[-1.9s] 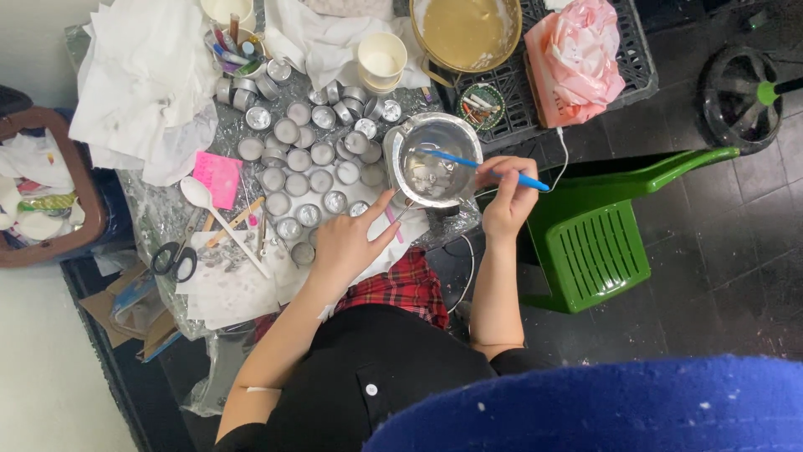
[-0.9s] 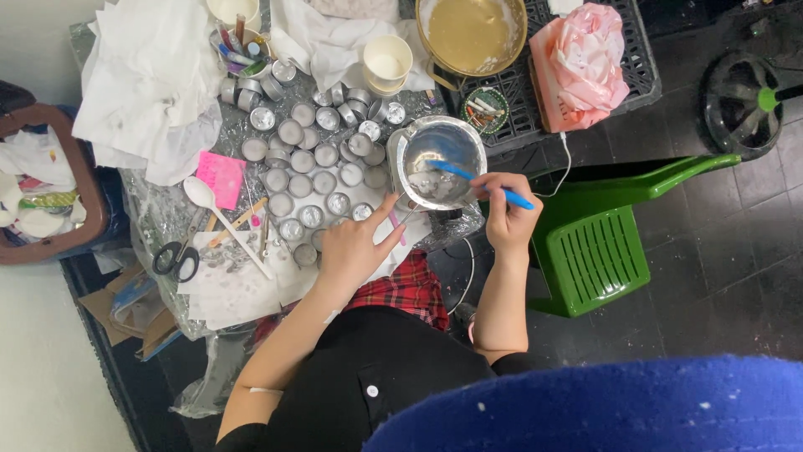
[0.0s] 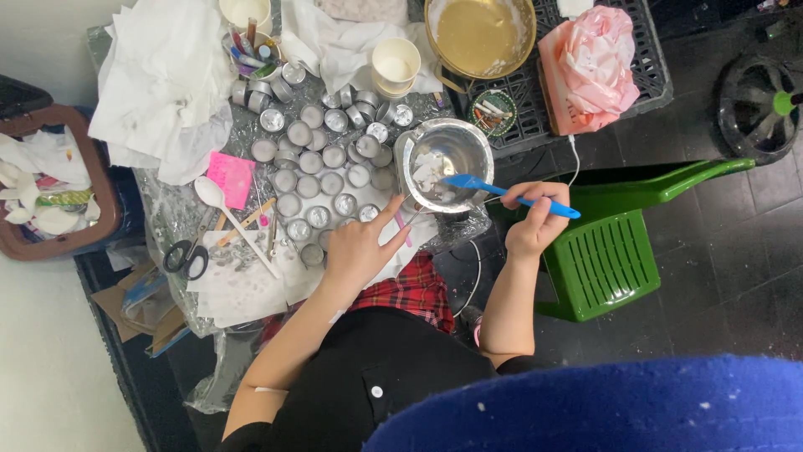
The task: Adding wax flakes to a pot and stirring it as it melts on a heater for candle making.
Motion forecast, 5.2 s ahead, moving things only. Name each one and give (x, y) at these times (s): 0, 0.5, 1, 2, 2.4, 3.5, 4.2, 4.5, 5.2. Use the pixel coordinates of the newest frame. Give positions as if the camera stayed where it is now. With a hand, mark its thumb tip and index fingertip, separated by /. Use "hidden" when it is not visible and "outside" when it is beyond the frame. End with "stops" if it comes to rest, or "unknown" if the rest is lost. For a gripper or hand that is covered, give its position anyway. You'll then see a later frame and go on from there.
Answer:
blue silicone spatula: (507, 195) (501, 182) (476, 192) (491, 178) (498, 187) (499, 174) (490, 155) (482, 147) (470, 162)
right hand: (542, 195)/(529, 194) (518, 185)/(517, 182) (499, 182)/(492, 189) (511, 181)/(507, 179) (530, 173)/(518, 179) (506, 171)/(521, 173) (494, 157)/(506, 152) (493, 147)/(495, 142) (482, 170)/(480, 169)

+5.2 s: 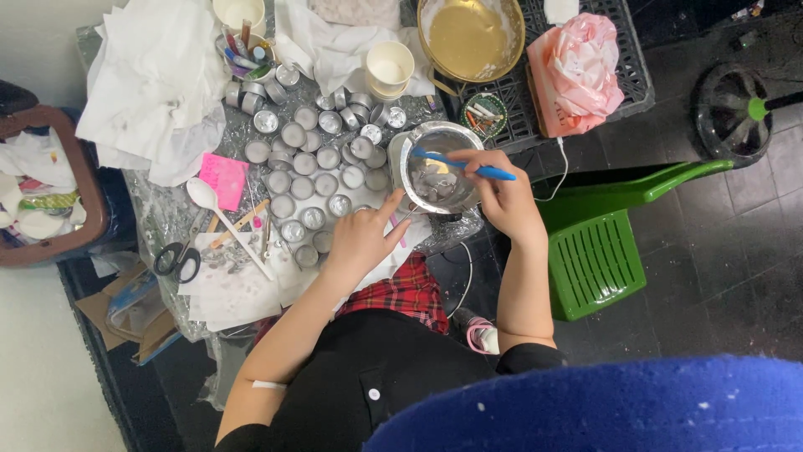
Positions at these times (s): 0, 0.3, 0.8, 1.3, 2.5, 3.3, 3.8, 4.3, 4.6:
blue silicone spatula: (462, 164) (470, 164) (475, 173) (476, 170) (476, 184) (468, 190) (473, 195) stops
right hand: (474, 171)/(472, 170) (478, 180)/(469, 167) (471, 176)/(474, 166) (476, 155)/(478, 152) (486, 194)/(489, 183) (486, 190)/(482, 193) (498, 185)/(493, 193) stops

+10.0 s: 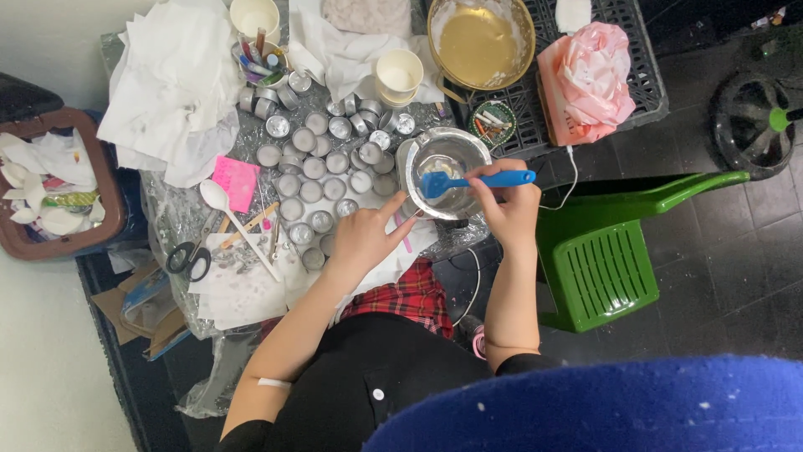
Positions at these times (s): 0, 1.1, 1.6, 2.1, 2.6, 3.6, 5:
blue silicone spatula: (477, 181) (492, 166) (470, 180) (476, 180) (494, 168) (503, 170) (487, 178)
right hand: (472, 180)/(485, 172) (490, 164)/(504, 158) (468, 182)/(487, 179) (469, 183)/(483, 182) (500, 168)/(508, 155) (512, 171)/(514, 165) (497, 171)/(490, 172)

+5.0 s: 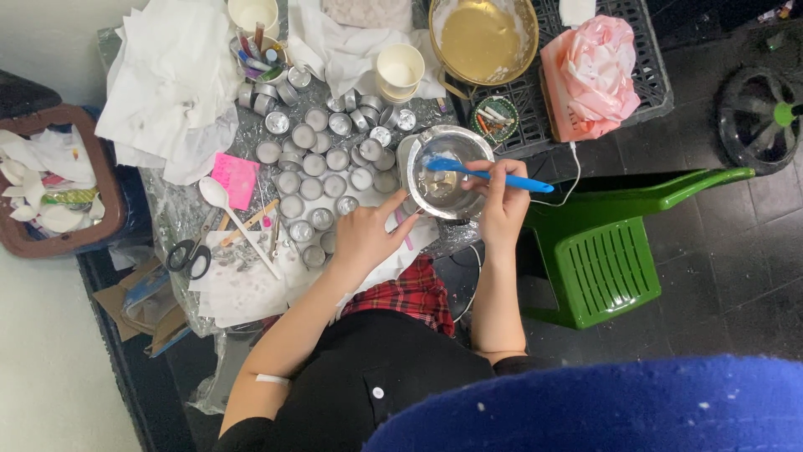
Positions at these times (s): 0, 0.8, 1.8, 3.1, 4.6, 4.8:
right hand: (498, 168)/(491, 168) (511, 186)/(511, 186) (502, 175)/(508, 175) (508, 155)/(513, 162) (490, 171)/(496, 180) (504, 170)/(505, 179)

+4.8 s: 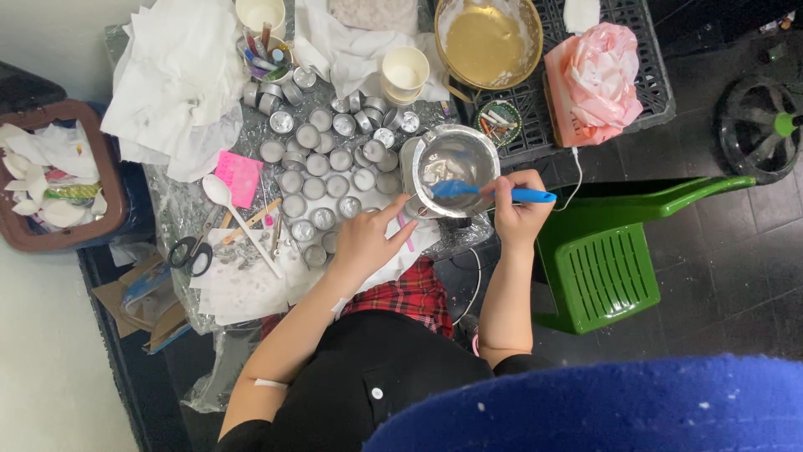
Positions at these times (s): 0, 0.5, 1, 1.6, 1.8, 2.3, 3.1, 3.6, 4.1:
right hand: (507, 174)/(508, 182) (505, 174)/(505, 184) (492, 175)/(499, 193) (501, 176)/(503, 195) (489, 179)/(495, 193) (490, 183)/(496, 198) (506, 180)/(501, 195) (523, 177)/(518, 184) (496, 177)/(498, 183)

